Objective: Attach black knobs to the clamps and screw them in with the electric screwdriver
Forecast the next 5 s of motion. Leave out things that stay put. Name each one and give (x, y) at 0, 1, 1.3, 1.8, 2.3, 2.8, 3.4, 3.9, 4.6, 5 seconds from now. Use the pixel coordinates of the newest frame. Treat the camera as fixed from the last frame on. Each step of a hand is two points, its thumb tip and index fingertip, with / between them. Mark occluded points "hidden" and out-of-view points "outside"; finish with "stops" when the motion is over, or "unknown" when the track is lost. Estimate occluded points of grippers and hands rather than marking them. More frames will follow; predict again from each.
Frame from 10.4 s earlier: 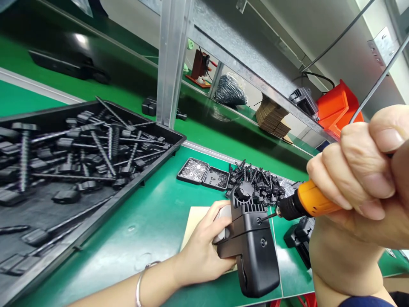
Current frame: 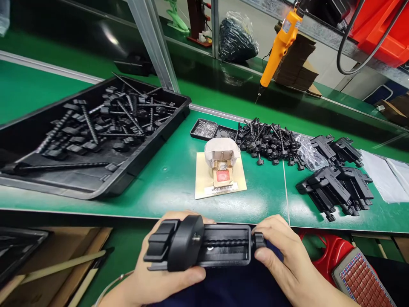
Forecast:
black plastic clamp: (198, 244) (205, 247) (202, 244) (185, 222) (194, 191) (229, 160) (238, 162) (235, 160) (237, 167) (238, 167)
black knob with threaded shaft: (233, 243) (235, 241) (234, 228) (215, 214) hidden hidden hidden hidden hidden hidden
small metal washer: hidden hidden hidden hidden hidden hidden hidden hidden (221, 105) (223, 139)
left hand: (199, 261)/(197, 221) (209, 262)/(202, 226) (206, 254)/(199, 221) unknown
right hand: (257, 254)/(249, 239) (254, 246)/(246, 241) (254, 224)/(242, 221) (240, 217)/(231, 208) (216, 182)/(183, 145) (221, 165)/(226, 132) (204, 123)/(209, 129) (196, 131)/(201, 132) (214, 97)/(218, 106) (227, 138)/(218, 143)

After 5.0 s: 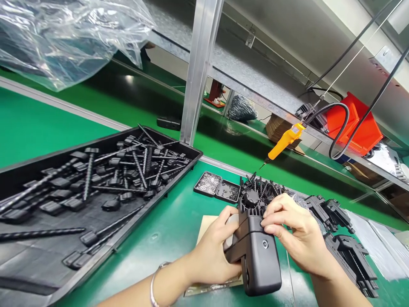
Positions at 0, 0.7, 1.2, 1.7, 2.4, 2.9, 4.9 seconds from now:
small metal screw: hidden hidden (226, 190) (264, 213) (260, 220) (264, 228) hidden
left hand: (242, 255)/(249, 239) (247, 260)/(247, 245) (246, 263)/(246, 246) (247, 255)/(248, 244) (247, 254)/(247, 243) (242, 255)/(251, 241) (242, 252)/(248, 243)
right hand: (265, 224)/(259, 232) (231, 186)/(230, 188) (221, 187)/(225, 189) (266, 214)/(266, 217) (257, 222)/(266, 216) (278, 135)/(288, 135) unknown

